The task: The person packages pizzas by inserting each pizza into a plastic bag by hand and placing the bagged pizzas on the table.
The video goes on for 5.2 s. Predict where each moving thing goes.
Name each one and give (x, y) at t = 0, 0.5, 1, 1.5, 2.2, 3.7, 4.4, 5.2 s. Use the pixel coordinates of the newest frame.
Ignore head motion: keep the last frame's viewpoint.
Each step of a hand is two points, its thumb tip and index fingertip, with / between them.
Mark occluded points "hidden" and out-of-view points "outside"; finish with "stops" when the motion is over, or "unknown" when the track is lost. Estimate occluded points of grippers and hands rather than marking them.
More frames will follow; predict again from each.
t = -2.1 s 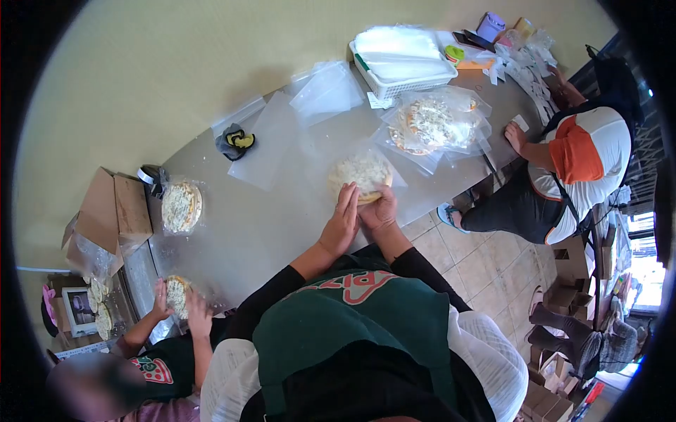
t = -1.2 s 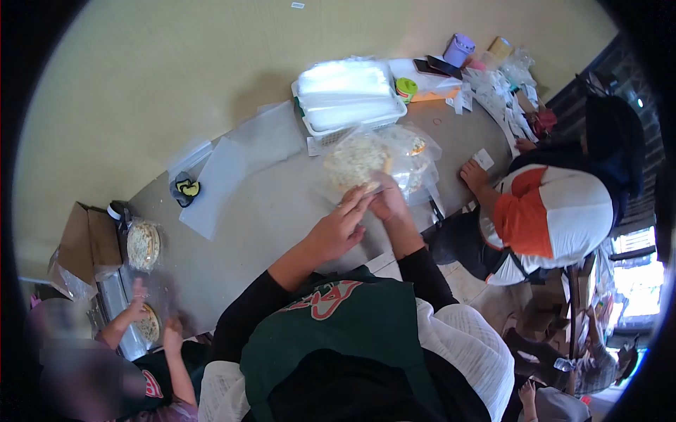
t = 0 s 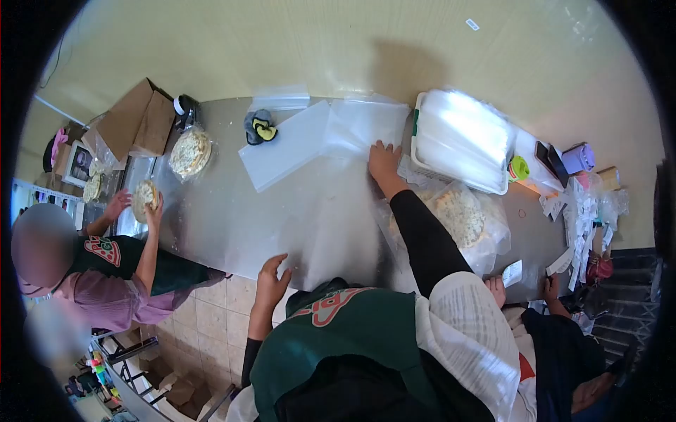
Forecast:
round cheese pizza: (146, 200) (146, 200) (146, 200) (146, 200) (189, 153) (249, 183) (335, 242) (368, 246)
clear plastic bag: (364, 132) (327, 189) (255, 215) (184, 226) (167, 230) (179, 205) (267, 202) (268, 187)
left hand: (289, 271)/(285, 255) (290, 261)/(277, 234) (238, 262)/(236, 263) (177, 260)/(178, 250) (157, 254)/(162, 258) (194, 236)/(191, 236) (227, 221)/(230, 218) (294, 190)/(287, 180)
right hand: (374, 154)/(376, 147) (332, 238)/(334, 235) (267, 250)/(265, 242) (190, 252)/(190, 252) (185, 152)/(199, 150) (292, 188)/(276, 165) (385, 252)/(369, 225) (415, 253)/(400, 229)

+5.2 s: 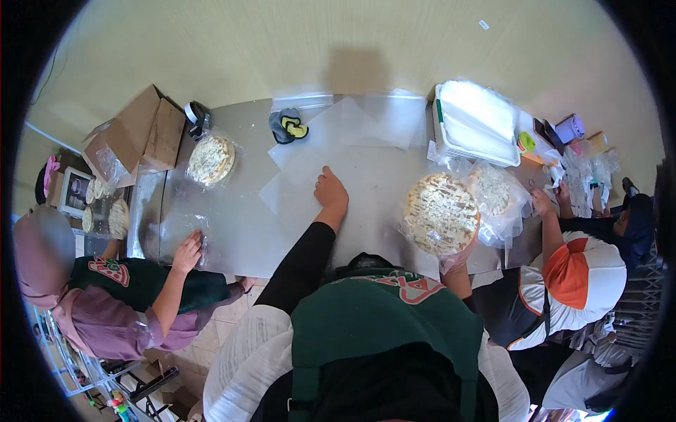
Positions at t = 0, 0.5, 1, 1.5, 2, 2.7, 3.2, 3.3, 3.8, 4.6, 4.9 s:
round cheese pizza: (440, 214) (438, 214) (427, 221) (411, 226) (372, 250) (375, 260) (386, 248) (380, 252) (371, 258) (393, 221) (380, 219)
clear plastic bag: (306, 185) (347, 190) (363, 200) (363, 200) (367, 192) (369, 203) (362, 198) (367, 201) (371, 200) (371, 202) (370, 206)
left hand: (337, 183)/(328, 174) (343, 213)/(346, 209) (351, 224)/(349, 222) (339, 219)/(345, 203) (352, 207)/(350, 188) (350, 223)/(353, 202) (346, 226)/(355, 205) (351, 227)/(361, 205) (344, 219)/(363, 198) (368, 239)/(377, 219) (365, 246)/(373, 224)
right hand: (476, 216)/(460, 197) (474, 212)/(454, 194) (462, 212)/(441, 197) (444, 208)/(418, 200) (393, 210)/(374, 216) (397, 225)/(373, 228) (411, 226)/(388, 223) (405, 225)/(384, 224) (392, 230)/(371, 229) (423, 222)/(407, 205) (405, 226)/(390, 210)

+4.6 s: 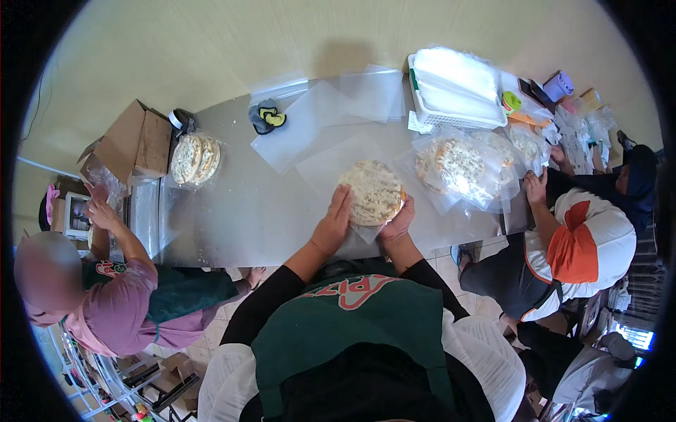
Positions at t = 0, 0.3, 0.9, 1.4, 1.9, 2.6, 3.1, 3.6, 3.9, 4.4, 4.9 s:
round cheese pizza: (371, 193) (361, 194) (346, 186) (345, 187) (360, 192) (473, 153) (486, 155) (488, 153) (488, 153) (488, 153) hidden
clear plastic bag: (349, 177) (351, 182) (337, 179) (340, 177) (358, 185) (471, 152) (486, 155) (488, 153) (488, 153) (488, 153) hidden
clear plastic bag: hidden hidden hidden hidden hidden (377, 94) (377, 94) (377, 94) (377, 94) (366, 95) (356, 106)
left hand: (347, 215)/(352, 193) (348, 223)/(352, 199) (344, 232)/(335, 215) (339, 231)/(321, 213) (337, 229)/(332, 212) (387, 217)/(383, 229) (383, 237)/(373, 224) (374, 239)/(363, 221) (363, 241)/(352, 223) (348, 241)/(336, 231) (335, 204)/(331, 206)
right hand: (404, 192)/(384, 176) (388, 199)/(371, 184) (370, 187)/(358, 187) (387, 199)/(395, 200) (401, 159)/(396, 150) (514, 170)/(512, 167) (513, 176)/(513, 168) (442, 184)/(439, 169) (388, 156)/(387, 144) (350, 133)/(347, 128) (352, 145)/(350, 141)

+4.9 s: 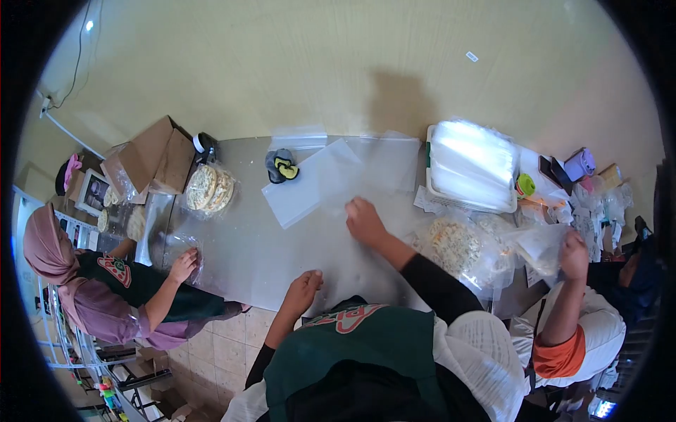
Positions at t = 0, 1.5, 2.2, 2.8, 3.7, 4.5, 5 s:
round cheese pizza: (203, 188) (203, 188) (202, 189) (209, 185) (234, 202) (373, 284) (340, 292)
clear plastic bag: (359, 185) (263, 257) (182, 277) (162, 277) (168, 248) (321, 230) (343, 248)
left hand: (320, 275)/(319, 273) (264, 306)/(256, 290) (189, 309)/(185, 304) (175, 303)/(174, 298) (166, 289)/(163, 270) (311, 264)/(317, 250) (322, 260)/(325, 246)
right hand: (350, 221)/(348, 216) (258, 297)/(255, 288) (206, 192)/(219, 187) (203, 188)/(214, 184) (257, 193)/(240, 187) (404, 280)/(389, 267) (365, 263)/(347, 265)

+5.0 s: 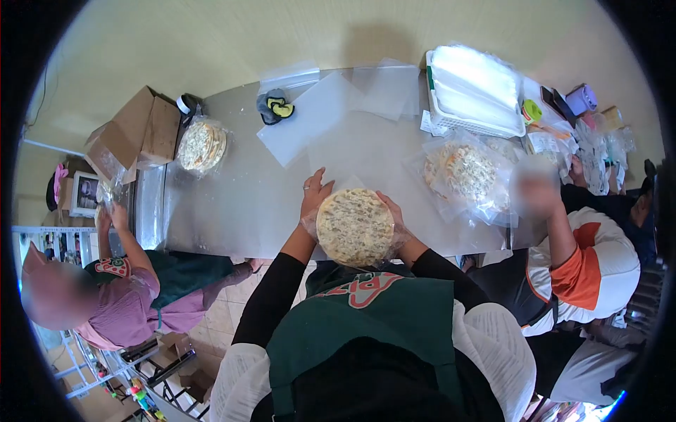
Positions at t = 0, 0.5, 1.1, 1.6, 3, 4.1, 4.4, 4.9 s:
round cheese pizza: (355, 227) (365, 239) (340, 245) (288, 368) (256, 408) (283, 406) outside outside
clear plastic bag: (354, 174) (357, 174) (279, 257) (279, 363) (254, 389) (283, 388) (277, 411) outside
left hand: (331, 194)/(334, 177) (341, 192)/(342, 174) (306, 273)/(280, 263) (302, 376)/(276, 384) (314, 414)/outside (258, 412)/(256, 400) outside/(241, 406) outside/(332, 420)
right hand: (380, 192)/(360, 195) (384, 203)/(361, 209) (329, 200)/(312, 220) (264, 329)/(265, 345) (238, 368)/(236, 381) (285, 391)/(261, 389) outside outside

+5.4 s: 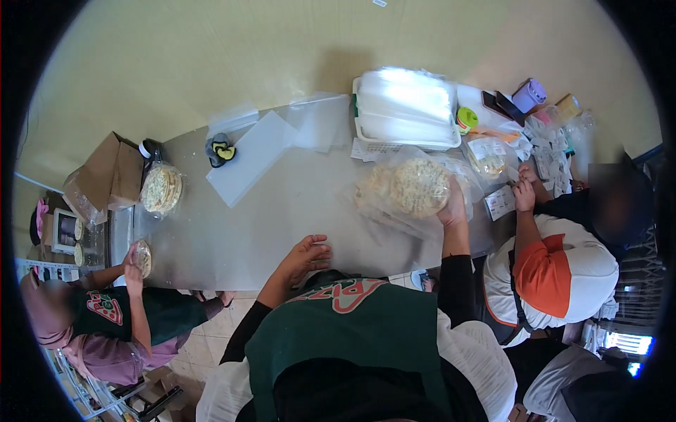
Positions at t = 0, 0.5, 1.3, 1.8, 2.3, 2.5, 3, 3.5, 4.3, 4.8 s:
round cheese pizza: (140, 258) (140, 258) (140, 258) (140, 258) (140, 258) (140, 258) (146, 189) (146, 188) (159, 190) (194, 197)
clear plastic bag: (322, 123) (322, 123) (314, 128) (292, 158) (268, 233) (234, 248) (154, 263) (126, 255) (132, 238) (145, 220)
left hand: (324, 247)/(325, 239) (270, 239)/(271, 234) (251, 270)/(251, 265) (253, 259)/(242, 246) (270, 274)/(271, 265) (244, 274)/(247, 271) (166, 288)/(157, 288) (136, 277)/(133, 273) (145, 265)/(140, 256) (167, 243)/(168, 237)
right hand: (451, 175)/(435, 169) (453, 190)/(452, 188) (333, 147)/(333, 144) (309, 182)/(306, 183) (284, 240)/(279, 245) (241, 241)/(235, 242) (156, 187)/(167, 186) (146, 187)/(157, 180) (176, 179)/(173, 178) (232, 183)/(221, 181)

